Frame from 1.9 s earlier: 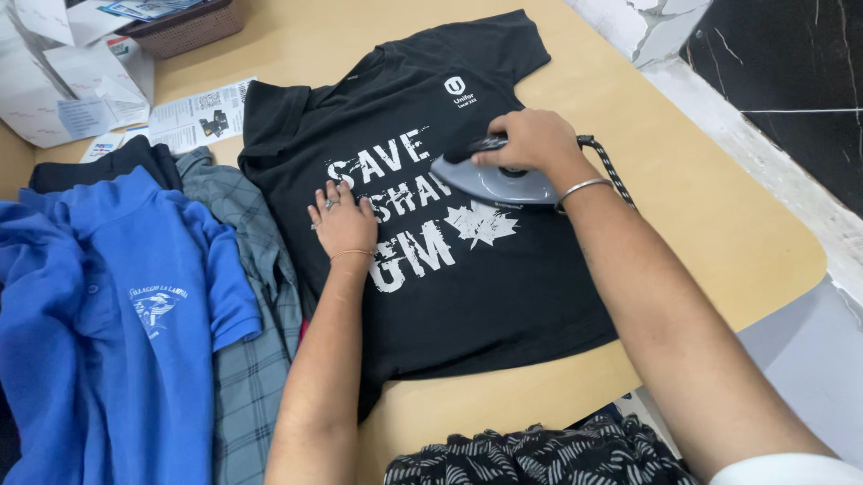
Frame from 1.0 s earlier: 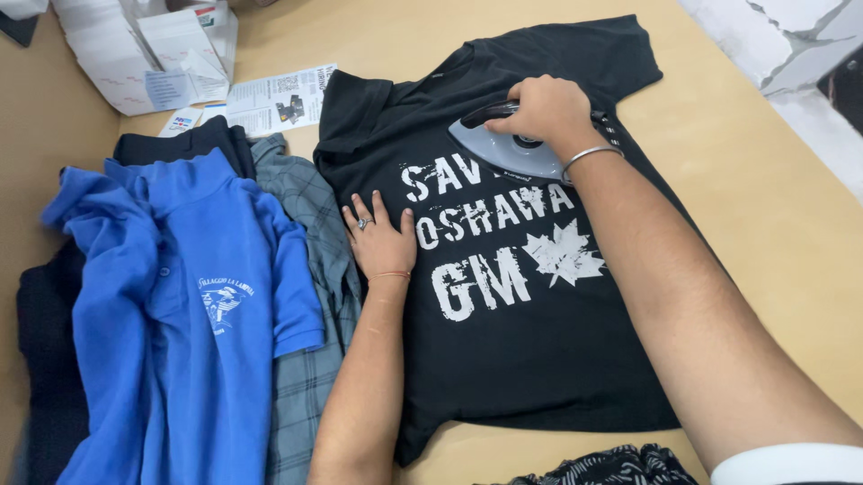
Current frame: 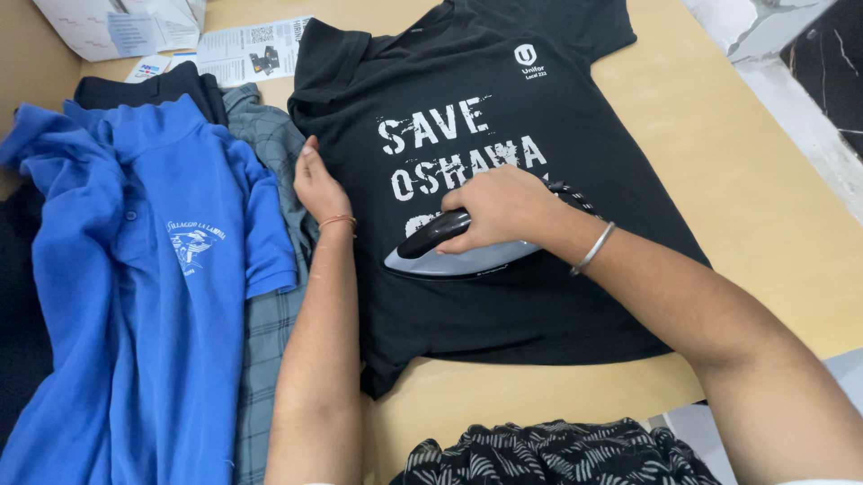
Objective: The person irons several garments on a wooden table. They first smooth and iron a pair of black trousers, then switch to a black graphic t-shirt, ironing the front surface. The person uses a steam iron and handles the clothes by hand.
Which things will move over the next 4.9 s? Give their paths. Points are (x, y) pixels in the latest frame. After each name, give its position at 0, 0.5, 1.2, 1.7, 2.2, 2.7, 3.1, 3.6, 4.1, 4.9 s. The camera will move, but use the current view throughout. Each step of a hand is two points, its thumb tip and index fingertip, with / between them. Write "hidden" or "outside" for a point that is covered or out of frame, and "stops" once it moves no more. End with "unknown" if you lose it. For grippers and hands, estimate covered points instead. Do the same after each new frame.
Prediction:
grey and black electric iron: (465, 242) (411, 163) (430, 157) (430, 157) (485, 128) (478, 223) (512, 163) (520, 150) (520, 159) (496, 149)
black graphic t-shirt: (472, 182) (480, 177) (482, 167) (503, 147) stops
left hand: (308, 147)/(316, 136) (326, 146)/(334, 141) (357, 104)/(346, 100) (361, 73)/(363, 67) (417, 169)/(387, 146) (350, 159)/(354, 139) (393, 166)/(379, 144) (477, 236)/(473, 187) (475, 213)/(482, 181) (400, 122)/(408, 107)
right hand: (444, 252)/(460, 222) (370, 157)/(402, 132) (500, 88)/(524, 49) (542, 55)/(558, 42) (485, 120)/(484, 85) (498, 213)/(455, 201) (527, 147)/(510, 124) (520, 140)/(526, 110) (512, 157)/(511, 128) (486, 136)/(512, 108)

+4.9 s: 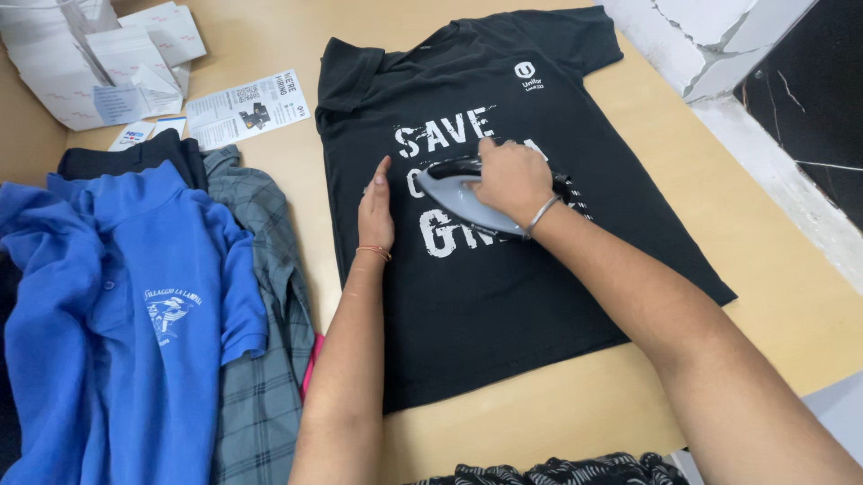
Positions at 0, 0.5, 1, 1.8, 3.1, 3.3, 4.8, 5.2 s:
grey and black electric iron: (479, 197) (560, 152) (619, 169) (615, 198) (447, 200) (422, 186) (466, 316) (466, 316)
black graphic t-shirt: (485, 202) (485, 202) (485, 202) (485, 202) (485, 202) (485, 202) (517, 275) (518, 275)
left hand: (381, 176)/(389, 160) (417, 195)/(400, 172) (413, 193)/(395, 171) (582, 293)/(529, 209) (378, 200)/(363, 181) (390, 199)/(365, 182) (398, 293)/(371, 300) (448, 190)/(433, 166)
right hand: (468, 186)/(492, 159) (561, 124)/(588, 108) (603, 166)/(630, 138) (579, 174)/(603, 165) (403, 181)/(445, 176) (381, 152)/(416, 159) (584, 259)/(597, 228) (467, 164)/(477, 140)

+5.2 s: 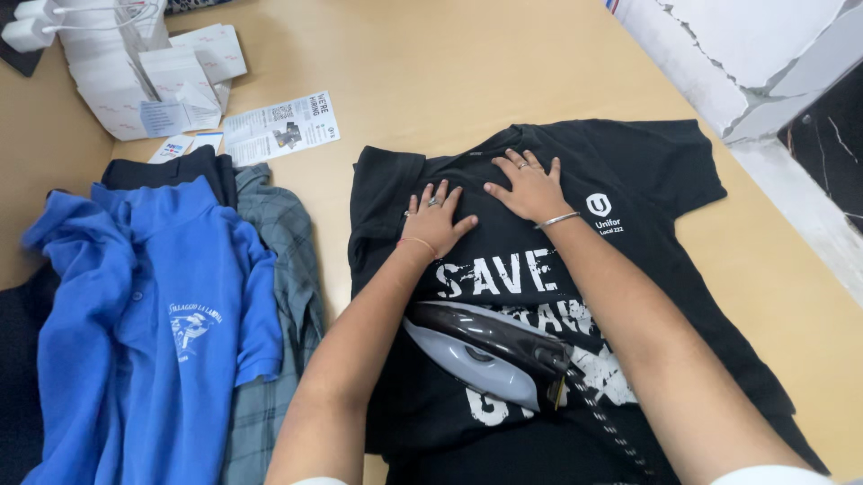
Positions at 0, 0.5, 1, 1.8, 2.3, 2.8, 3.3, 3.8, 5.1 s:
grey and black electric iron: (488, 350) (488, 350) (488, 350) (494, 225) (479, 205) (468, 215) (464, 177) (455, 207) (414, 170)
left hand: (468, 212)/(454, 185) (356, 184)/(332, 167) (357, 188)/(333, 174) (402, 202)/(387, 183) (394, 168)/(379, 148) (404, 121)/(390, 111) (371, 196)/(340, 169) (364, 203)/(347, 183) (397, 197)/(358, 182)
right hand: (489, 185)/(501, 160) (489, 168)/(505, 137) (476, 217)/(494, 198) (471, 202)/(484, 187) (456, 188)/(459, 157) (440, 199)/(452, 180) (446, 150)/(466, 121) (456, 199)/(447, 162) (415, 167)/(414, 116)

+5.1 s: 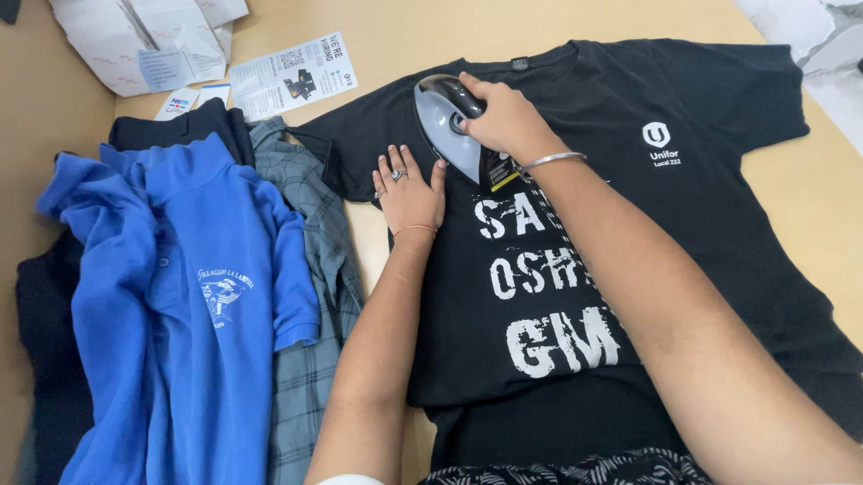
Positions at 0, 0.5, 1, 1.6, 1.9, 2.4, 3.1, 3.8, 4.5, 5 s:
grey and black electric iron: (465, 132) (470, 120) (454, 219) (451, 134) (459, 213) (456, 146) (515, 227) (531, 167) (486, 150) (491, 185)
black graphic t-shirt: (580, 263) (580, 263) (580, 263) (580, 263) (580, 263) (580, 263) (580, 263) (580, 263) (580, 263) (560, 266)
left hand: (440, 162)/(399, 146) (436, 159)/(401, 145) (370, 167)/(348, 146) (358, 176)/(341, 156) (350, 176)/(337, 153) (414, 175)/(394, 147) (427, 185)/(417, 159) (428, 186)/(415, 161) (448, 188)/(433, 155) (435, 205)/(413, 169)
right hand: (463, 129)/(464, 72) (464, 115)/(467, 65) (458, 226)/(451, 167) (439, 128)/(454, 76) (450, 218)/(458, 152) (441, 142)/(461, 86) (538, 231)/(503, 175) (539, 173)/(523, 120) (491, 144)/(480, 91) (488, 186)/(483, 125)

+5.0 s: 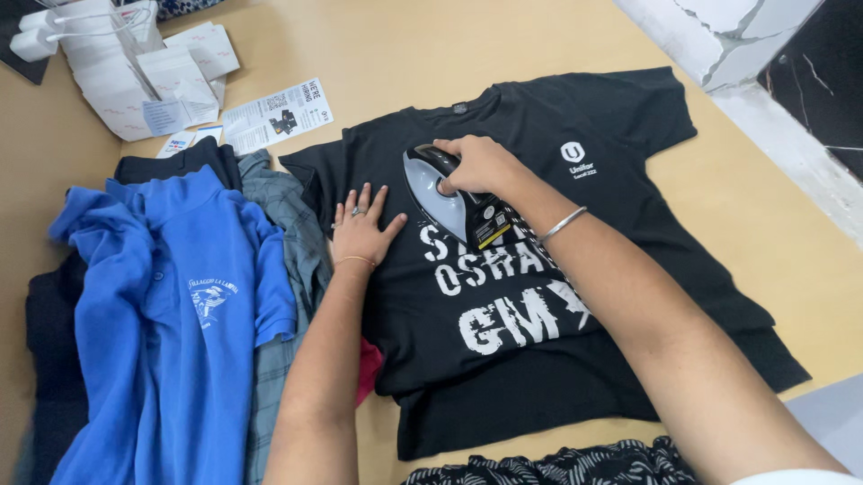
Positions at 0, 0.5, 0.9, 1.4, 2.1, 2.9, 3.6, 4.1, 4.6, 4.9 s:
grey and black electric iron: (452, 195) (529, 184) (521, 183) (491, 159) (494, 161) (559, 138) (543, 159) (555, 141) (558, 144) (559, 125)
black graphic t-shirt: (515, 263) (454, 275) stops
left hand: (403, 217)/(382, 186) (333, 220)/(309, 206) (455, 184)/(428, 156) (455, 189)/(427, 160) (453, 189)/(423, 159) (450, 186)/(421, 158) (435, 198)/(401, 171) (494, 176)/(468, 144) stops
right hand: (446, 194)/(439, 142) (519, 186)/(521, 131) (510, 180)/(520, 127) (491, 115)/(498, 103) (544, 101)/(555, 115) (578, 135)/(579, 110) (577, 150)/(567, 129) (576, 127)/(584, 109) (590, 132)/(583, 110) (578, 110)/(586, 91)

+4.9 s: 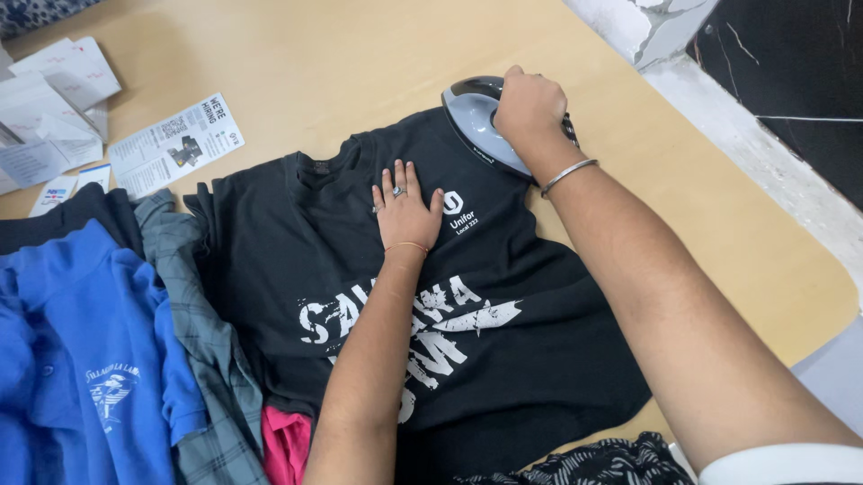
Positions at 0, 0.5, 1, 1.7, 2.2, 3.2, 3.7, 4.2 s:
grey and black electric iron: (496, 125) (493, 136) (553, 105) (411, 206) (454, 164) (474, 155) (570, 123) (658, 128)
black graphic t-shirt: (418, 296) (418, 296) (427, 278) (437, 278) stops
left hand: (440, 190)/(405, 162) (438, 192)/(404, 163) (362, 235)/(327, 207) (354, 221)/(319, 205) (362, 225)/(330, 206) (356, 230)/(311, 212) (331, 239)/(297, 223) (279, 237)/(244, 226)
right hand: (511, 109)/(517, 89) (518, 120)/(511, 100) (559, 91)/(572, 67) (434, 189)/(417, 170) (468, 157)/(465, 136) (451, 128)/(477, 113) (551, 99)/(580, 79) (607, 155)/(612, 141)

